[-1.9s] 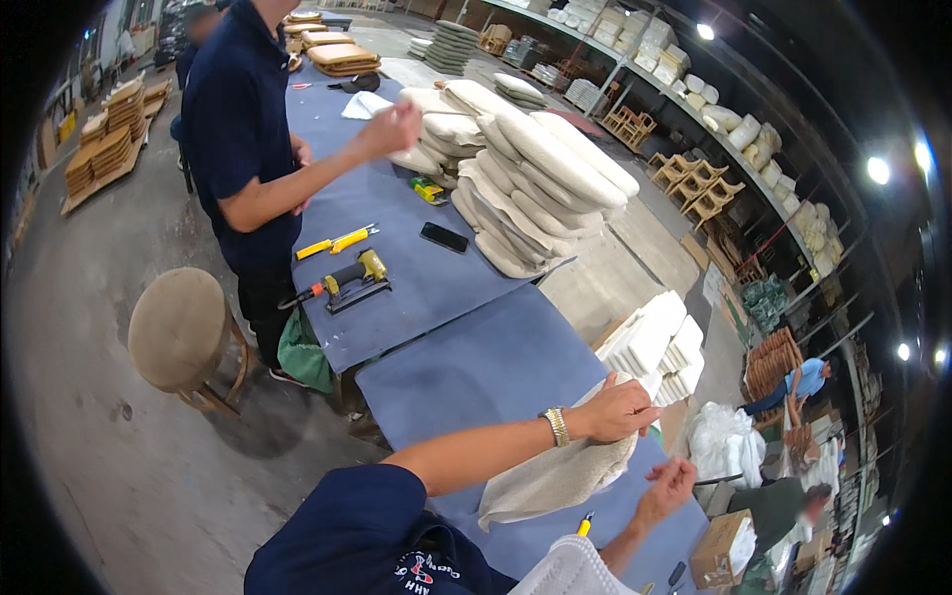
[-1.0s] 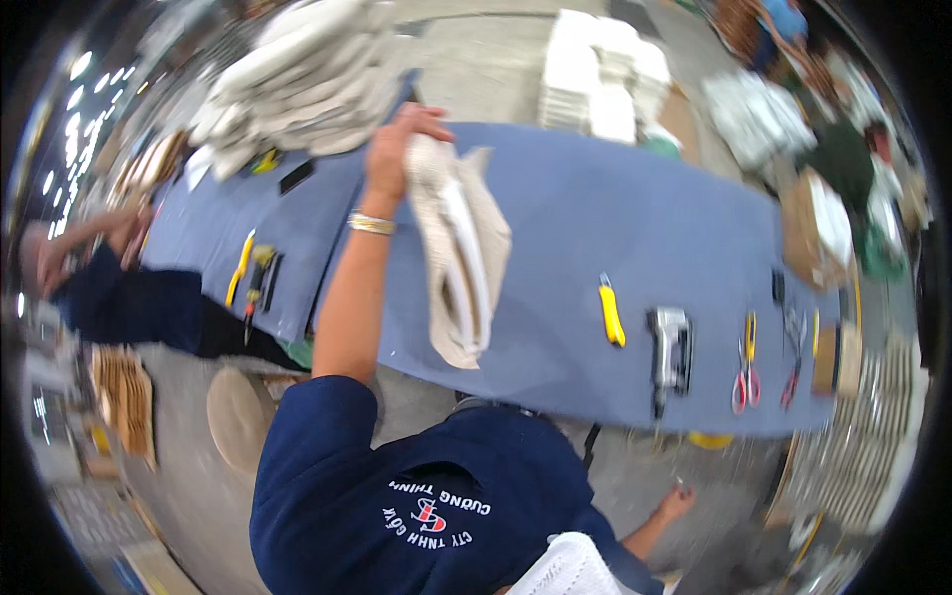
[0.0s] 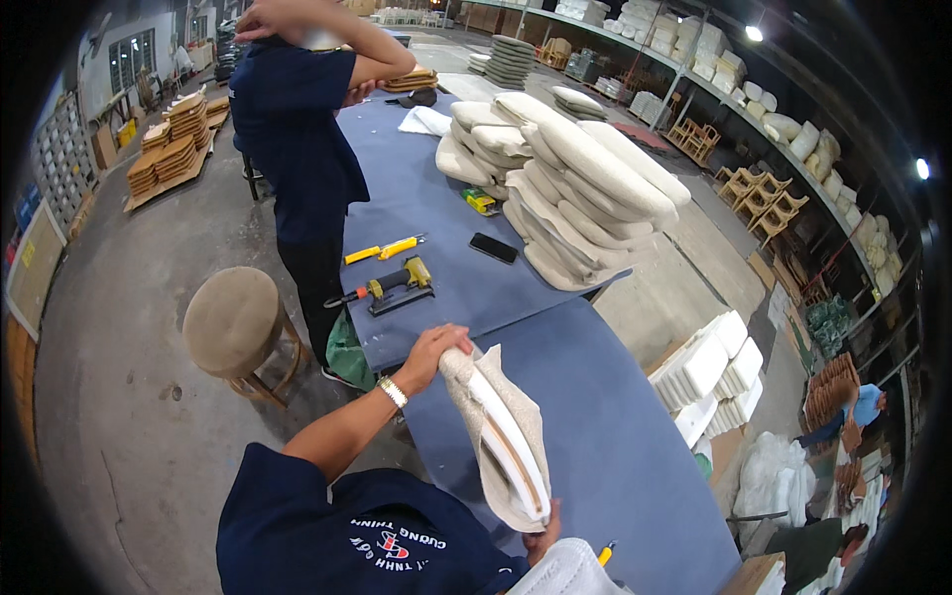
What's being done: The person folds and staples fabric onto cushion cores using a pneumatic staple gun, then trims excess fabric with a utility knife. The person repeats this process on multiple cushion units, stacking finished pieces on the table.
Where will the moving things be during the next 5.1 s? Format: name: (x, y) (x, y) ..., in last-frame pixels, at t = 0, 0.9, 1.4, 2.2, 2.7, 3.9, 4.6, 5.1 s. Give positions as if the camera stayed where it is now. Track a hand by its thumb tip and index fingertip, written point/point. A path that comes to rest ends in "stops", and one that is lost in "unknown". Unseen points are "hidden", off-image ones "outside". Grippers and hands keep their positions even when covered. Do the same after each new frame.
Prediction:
beige fabric-covered cushion: (498, 434) (527, 461) (542, 474) (566, 455) (567, 464) (564, 462) stops
left hand: (459, 333)/(464, 355) (391, 425)/(457, 438) (564, 466)/(588, 415) (503, 495)/(497, 463) (502, 503)/(495, 472) (490, 497)/(490, 469) (495, 501)/(497, 476) (485, 493)/(494, 470)
right hand: (558, 501)/(540, 495) (599, 473)/(609, 473) (588, 478)/(596, 472) (608, 445)/(619, 434) (524, 488)/(528, 482) (498, 503)/(511, 497) (506, 484)/(514, 489) (497, 484)/(502, 494)

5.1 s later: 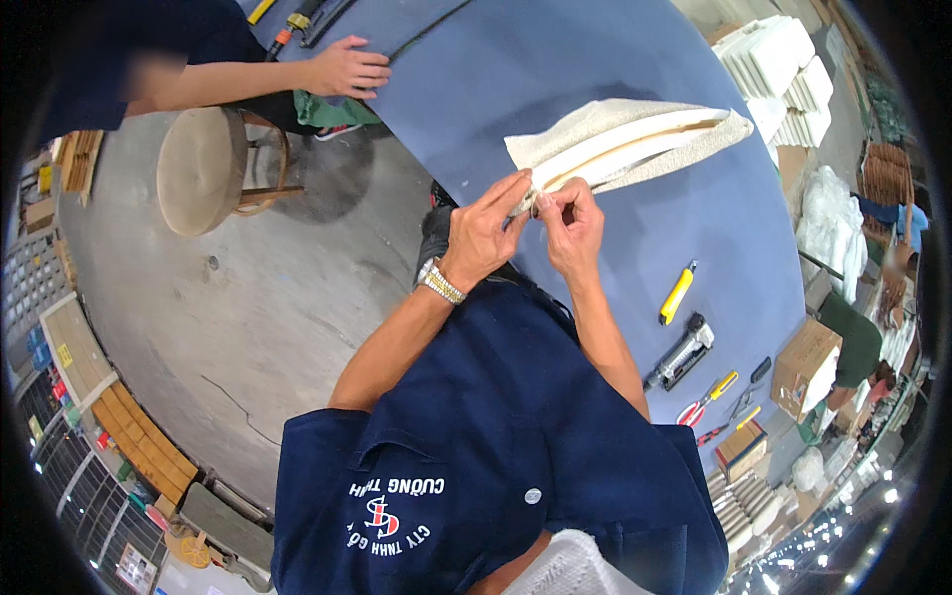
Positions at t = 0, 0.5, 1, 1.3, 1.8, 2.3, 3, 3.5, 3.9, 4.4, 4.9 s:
beige fabric-covered cushion: (628, 146) (623, 135) (626, 125) (629, 132) (628, 132) (631, 155) (640, 168) (633, 174) (632, 172) (628, 175) (628, 166)
silver pneumatic staple gun: (683, 353) (683, 353) (683, 353) (683, 353) (683, 353) (683, 353) (679, 350) (644, 302) (592, 274) (577, 275) (571, 268)
left hand: (525, 212)/(529, 177) (512, 211)/(502, 176) (510, 199)/(507, 164) (517, 209)/(515, 177) (516, 190)/(507, 162) (538, 206)/(524, 169) (559, 223)/(544, 171) (555, 227)/(537, 170) (541, 246)/(542, 179) (528, 248)/(540, 178) (523, 234)/(524, 170)
right hand: (539, 196)/(548, 209) (526, 192)/(541, 207) (522, 182)/(533, 192) (530, 186)/(543, 198) (526, 183)/(531, 171) (552, 222)/(554, 218) (686, 341)/(713, 340) (617, 314)/(639, 266) (580, 291)/(583, 234) (563, 291)/(572, 231) (553, 275)/(571, 227)

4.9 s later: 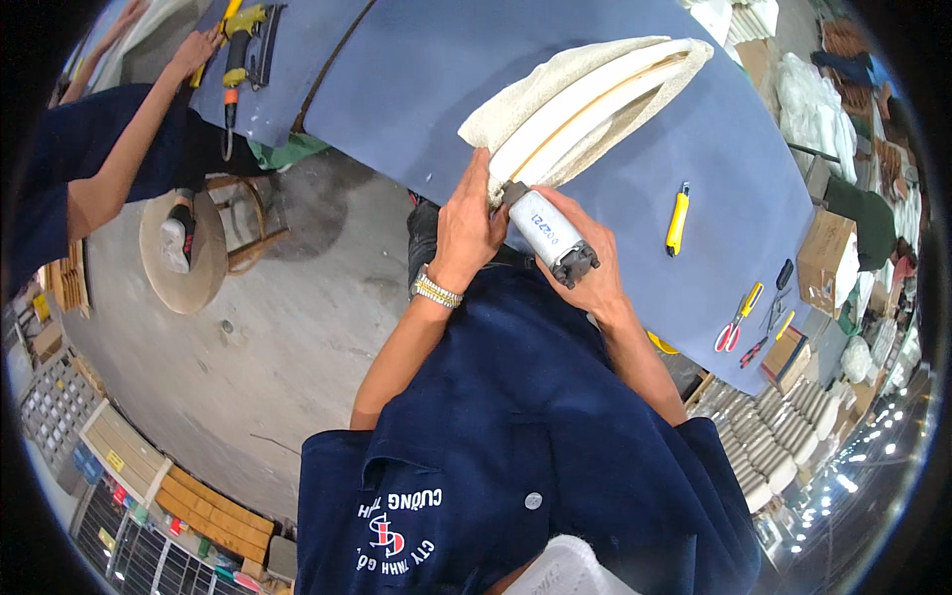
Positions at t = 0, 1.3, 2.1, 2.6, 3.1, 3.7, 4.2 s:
beige fabric-covered cushion: (580, 110) (583, 123) (487, 177) (577, 126) (608, 144) (604, 139) (585, 127)
silver pneumatic staple gun: (547, 234) (610, 263) (688, 283) stops
yellow utility knife: (677, 220) (677, 220) (671, 197) (666, 173) (638, 60) (636, 46) (631, 59)
left hand: (498, 210)/(477, 148) (520, 209)/(480, 152) (342, 155)/(375, 79) (522, 29)/outside (563, 21)/outside (614, 1)/outside outside/(606, 5)
right hand: (537, 244)/(538, 191) (592, 271)/(605, 223) (643, 208)/(665, 200) (673, 171)/(674, 160) (637, 60)/(645, 52) (636, 45)/(633, 52) (635, 38)/(635, 44)

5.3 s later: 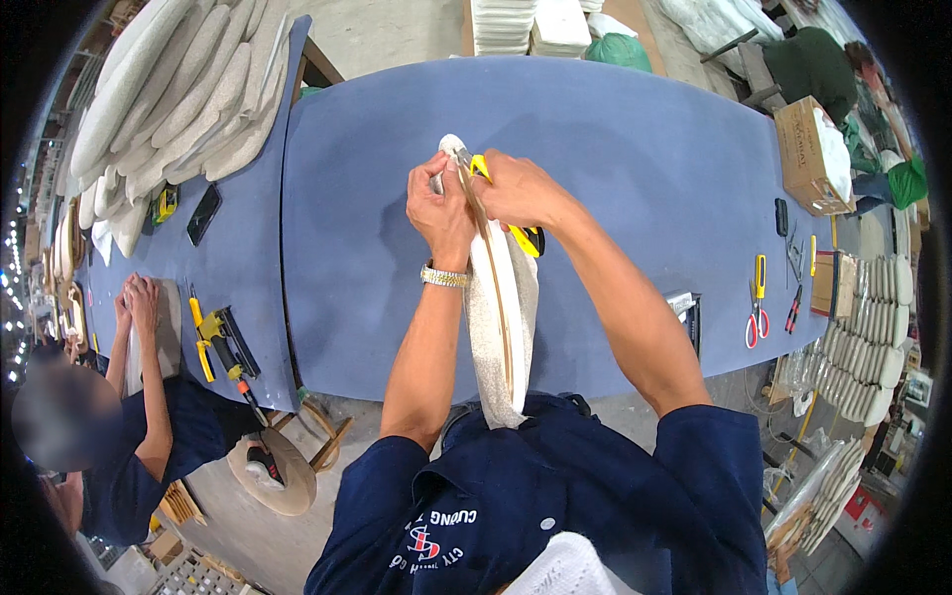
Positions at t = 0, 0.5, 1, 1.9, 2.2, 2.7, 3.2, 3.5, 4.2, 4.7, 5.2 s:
beige fabric-covered cushion: (498, 290) (496, 292) (492, 295) (478, 297) (477, 295) (483, 294) (483, 292) (480, 293) (482, 290) (491, 293) (434, 297)
yellow utility knife: (503, 202) (502, 202) (503, 219) (492, 232) (495, 231) (484, 206) (487, 200) (488, 199) (497, 215) (555, 239) (599, 259)
small thin fabric scrap: hidden hidden hidden hidden hidden hidden hidden hidden hidden (538, 208) (750, 371)
left hand: (449, 163)/(447, 161) (448, 163)/(444, 164) (440, 164)/(438, 167) (434, 171)/(427, 160) (436, 163)/(433, 156) (431, 166)/(426, 168) (436, 165)/(430, 159) (434, 166)/(429, 161) (421, 164)/(421, 166) (528, 226)/(531, 206) (436, 263)/(387, 219)
right hand: (477, 181)/(491, 189) (471, 182)/(487, 183) (472, 207)/(484, 197) (469, 218)/(479, 199) (470, 213)/(483, 203) (462, 184)/(476, 186) (460, 177)/(473, 178) (460, 184)/(472, 178) (474, 185)/(483, 181) (559, 218)/(540, 208) (757, 388)/(755, 382)

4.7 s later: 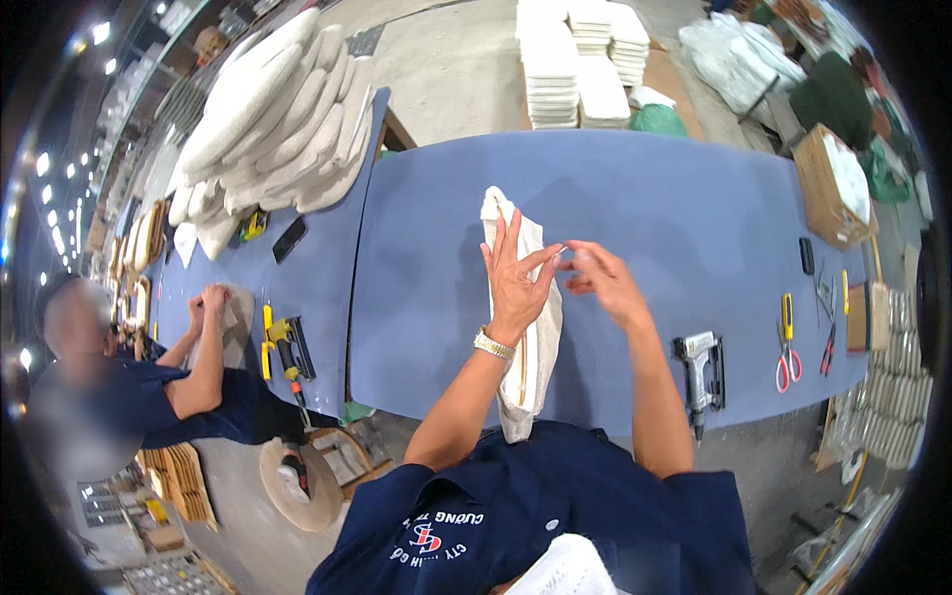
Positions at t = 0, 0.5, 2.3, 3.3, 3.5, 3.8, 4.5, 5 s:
beige fabric-covered cushion: (522, 315) (480, 326) (450, 347) (444, 282) (448, 264) (450, 271) (425, 300) (448, 307)
yellow utility knife: (583, 280) (625, 301) stops
small thin fabric scrap: (562, 247) (769, 395) hidden hidden hidden hidden hidden hidden
left hand: (553, 261)/(556, 245) (482, 294)/(446, 256) (383, 342)/(379, 301) (436, 360)/(410, 318) (459, 326)/(441, 271) (483, 293)/(475, 231) (395, 333)/(373, 304) (433, 351)/(395, 323)
right hand: (579, 254)/(566, 249) (778, 413)/(777, 408) (520, 368)/(515, 327) (472, 206)/(484, 189) (476, 221)/(485, 198) (486, 214)/(483, 196) (486, 286)/(483, 293) (478, 252)/(491, 255)

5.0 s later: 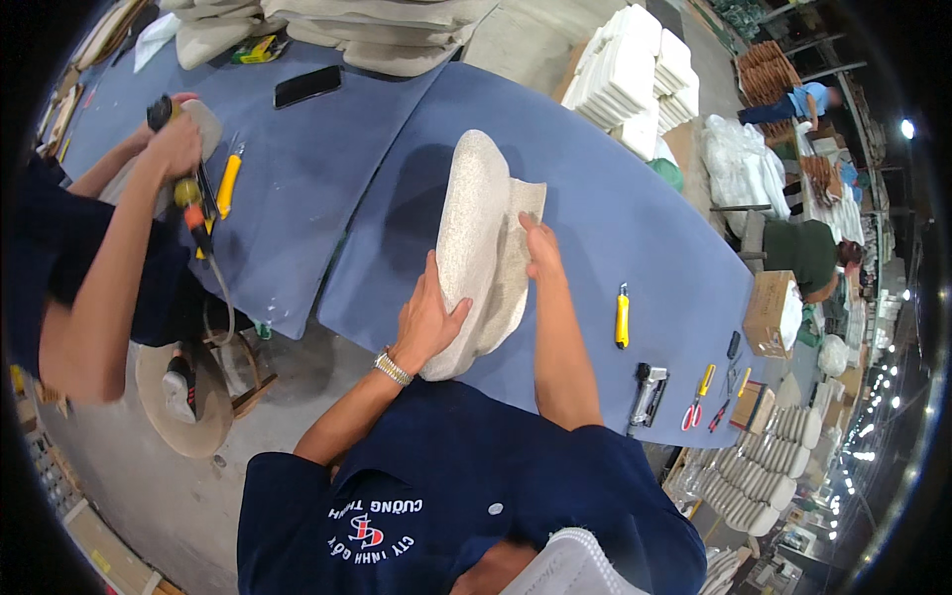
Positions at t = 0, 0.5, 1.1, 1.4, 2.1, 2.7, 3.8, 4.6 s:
beige fabric-covered cushion: (479, 256) (478, 265) (494, 244) (486, 244) (480, 270) (474, 257) (482, 305) (434, 283)
left hand: (468, 303)/(427, 251) (500, 199)/(464, 162) (491, 299)/(454, 243) (472, 342)/(434, 286) (505, 205)/(466, 151) (468, 362)/(433, 322) (576, 207)/(542, 229) (367, 351)/(355, 347)
right hand: (524, 215)/(522, 219) (513, 206)/(509, 236) (521, 203)/(513, 225) (510, 221)/(513, 235) (509, 261)/(505, 275) (501, 246)/(493, 257) (521, 238)/(508, 254) (513, 227)/(506, 234)

